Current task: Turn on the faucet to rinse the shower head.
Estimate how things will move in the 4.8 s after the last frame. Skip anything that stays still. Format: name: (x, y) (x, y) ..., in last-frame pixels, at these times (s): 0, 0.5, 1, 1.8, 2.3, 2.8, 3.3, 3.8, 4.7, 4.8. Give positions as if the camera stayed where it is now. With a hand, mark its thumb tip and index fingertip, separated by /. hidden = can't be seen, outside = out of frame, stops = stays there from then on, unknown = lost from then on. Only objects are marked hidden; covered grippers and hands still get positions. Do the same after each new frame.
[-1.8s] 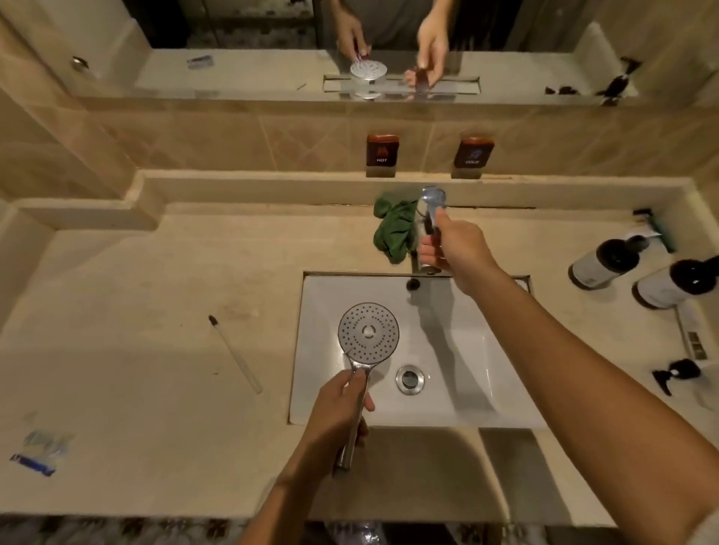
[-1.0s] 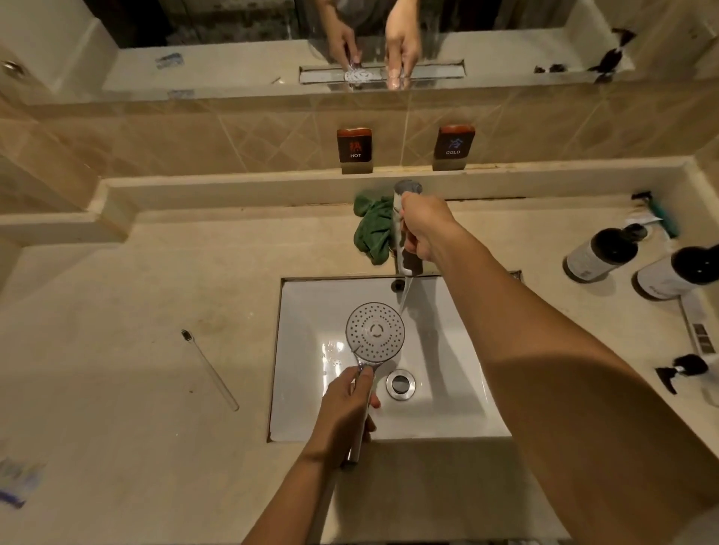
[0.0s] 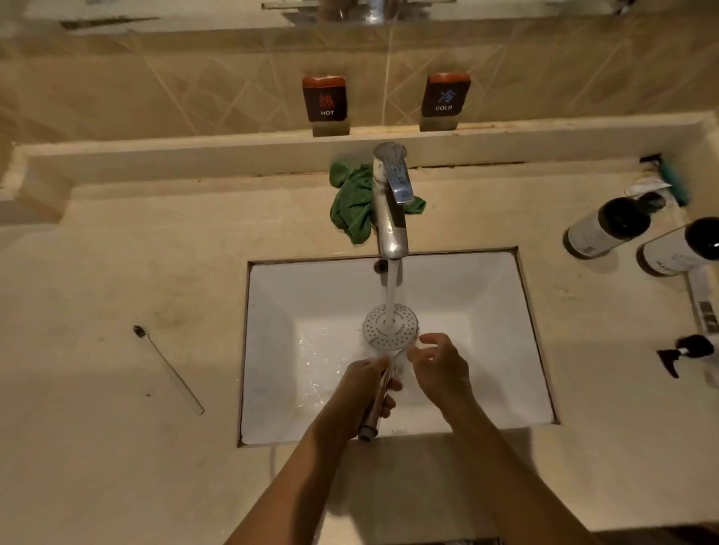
chrome handheld shower head: (388, 347) (391, 353) (378, 349) (400, 340) (387, 348) (372, 352) (389, 343) (382, 347) (348, 324) (350, 326)
left hand: (386, 358)/(395, 373) (395, 360)/(407, 376) (382, 362)/(394, 381) (405, 351)/(418, 367) (392, 360)/(405, 377) (373, 359)/(370, 384) (385, 358)/(400, 376) (377, 356)/(387, 378) (344, 347)/(334, 350) (346, 350)/(337, 350)
right hand: (409, 343)/(419, 339) (386, 353)/(388, 374) (376, 361)/(368, 371) (398, 353)/(394, 365) (392, 357)/(385, 370) (369, 368)/(359, 372) (426, 178)/(410, 190) (398, 174)/(382, 190) (400, 193)/(395, 216) (402, 193)/(396, 217)

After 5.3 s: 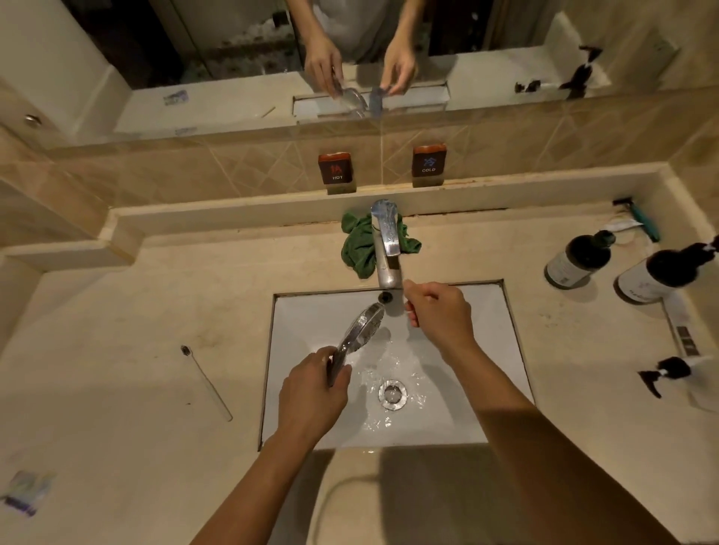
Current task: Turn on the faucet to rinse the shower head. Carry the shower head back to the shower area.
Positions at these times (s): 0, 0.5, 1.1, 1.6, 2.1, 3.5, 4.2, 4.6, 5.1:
chrome handheld shower head: (351, 340) (401, 331) (604, 345) outside hidden hidden hidden hidden hidden
left hand: (345, 365)/(341, 359) (388, 342)/(402, 358) (565, 361)/(609, 372) outside unknown
right hand: (406, 281)/(403, 302) (403, 356)/(400, 357) (504, 416)/(508, 391) outside unknown

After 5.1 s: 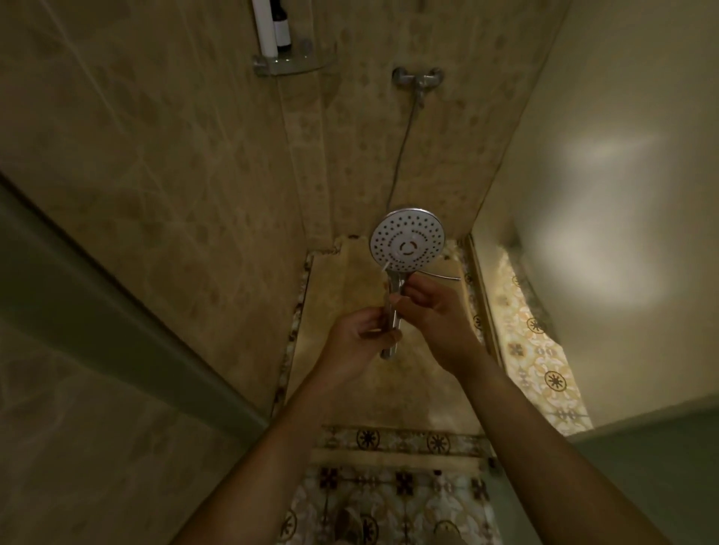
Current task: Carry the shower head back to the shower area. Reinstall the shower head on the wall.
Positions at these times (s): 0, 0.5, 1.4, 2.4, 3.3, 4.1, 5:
chrome handheld shower head: (400, 270) (389, 227) (498, 137) (495, 149) hidden hidden (561, 56)
flexible metal shower hose: (392, 191) (392, 191) (392, 191) (392, 191) (392, 191) hidden (470, 97)
left hand: (396, 335)/(398, 315) (386, 279)/(391, 266) (486, 174)/(489, 161) (474, 168)/(480, 162) unknown
right hand: (393, 297)/(387, 286) (385, 249)/(381, 234) (494, 146)/(495, 135) (486, 150)/(491, 143) unknown

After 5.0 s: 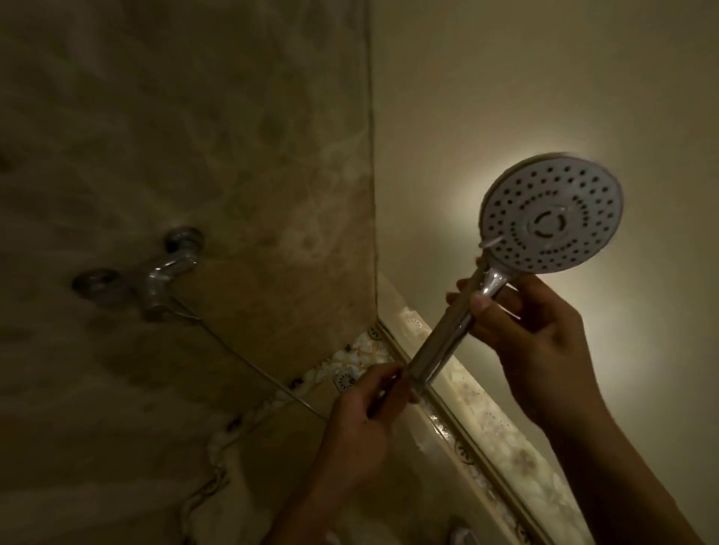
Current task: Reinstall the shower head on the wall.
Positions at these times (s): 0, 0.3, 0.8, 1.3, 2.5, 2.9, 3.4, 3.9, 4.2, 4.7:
chrome handheld shower head: (502, 264) (576, 222) (533, 237) (480, 236) (425, 250) (389, 245) (357, 250) (392, 238) (338, 220) (326, 215)
flexible metal shower hose: (294, 396) (296, 454) (280, 504) (276, 526) (234, 533) (236, 536) outside outside (234, 531) outside
left hand: (411, 390)/(416, 375) (437, 402)/(446, 393) (425, 433)/(431, 411) (413, 439)/(433, 435) (369, 444)/(385, 428) (374, 445)/(387, 425) (372, 458)/(386, 432) (379, 453)/(382, 421) (373, 427)/(377, 405) (371, 428)/(376, 409)
right hand: (483, 299)/(481, 261) (535, 274)/(539, 215) (492, 305)/(484, 249) (449, 313)/(438, 292) (356, 362)/(376, 295) (361, 382)/(348, 313) (344, 386)/(330, 326) (325, 378)/(347, 329) (358, 377)/(313, 331) (336, 351)/(304, 311)

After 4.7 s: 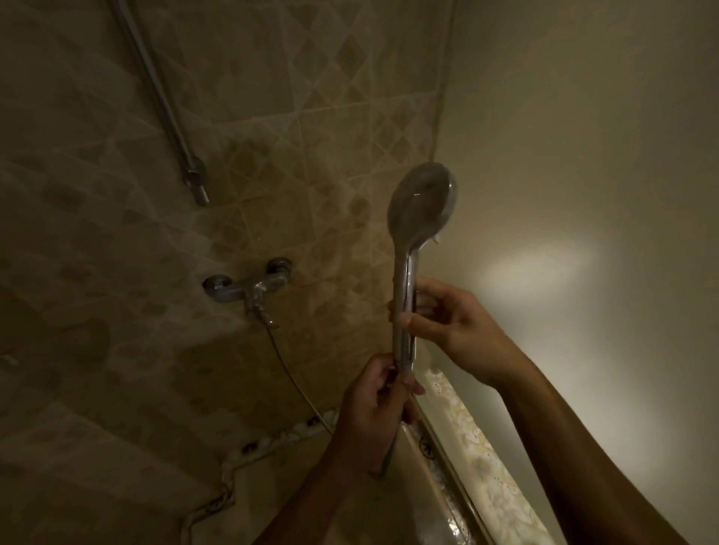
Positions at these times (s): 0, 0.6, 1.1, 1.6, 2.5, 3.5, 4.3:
chrome handheld shower head: (408, 251) (414, 256) (430, 269) (430, 270) (437, 279) (406, 255) (269, 215)
flexible metal shower hose: (320, 418) (316, 425) (318, 433) (318, 448) (321, 451) (313, 426) (238, 393)
left hand: (410, 367)/(412, 367) (411, 370)/(414, 365) (409, 382)/(408, 373) (416, 391)/(417, 379) (425, 398)/(427, 393) (405, 388)/(405, 408) (260, 261)/(278, 258)
right hand: (400, 319)/(387, 296) (384, 321)/(391, 293) (387, 326)/(401, 295) (406, 325)/(398, 297) (398, 323)/(399, 305) (396, 272)/(382, 280) (253, 225)/(251, 224)

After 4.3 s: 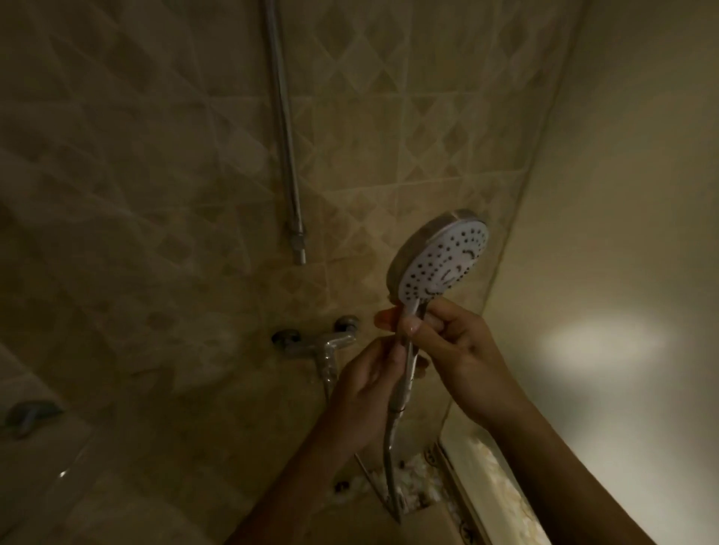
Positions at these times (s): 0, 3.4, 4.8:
chrome handheld shower head: (418, 301) (437, 302) (452, 108)
flexible metal shower hose: (393, 506) (432, 411) (458, 262)
left hand: (404, 347)/(422, 346) (436, 316)/(434, 322) (455, 180)/(461, 163)
right hand: (408, 312)/(395, 307) (437, 317)/(427, 309) (441, 158)/(444, 151)

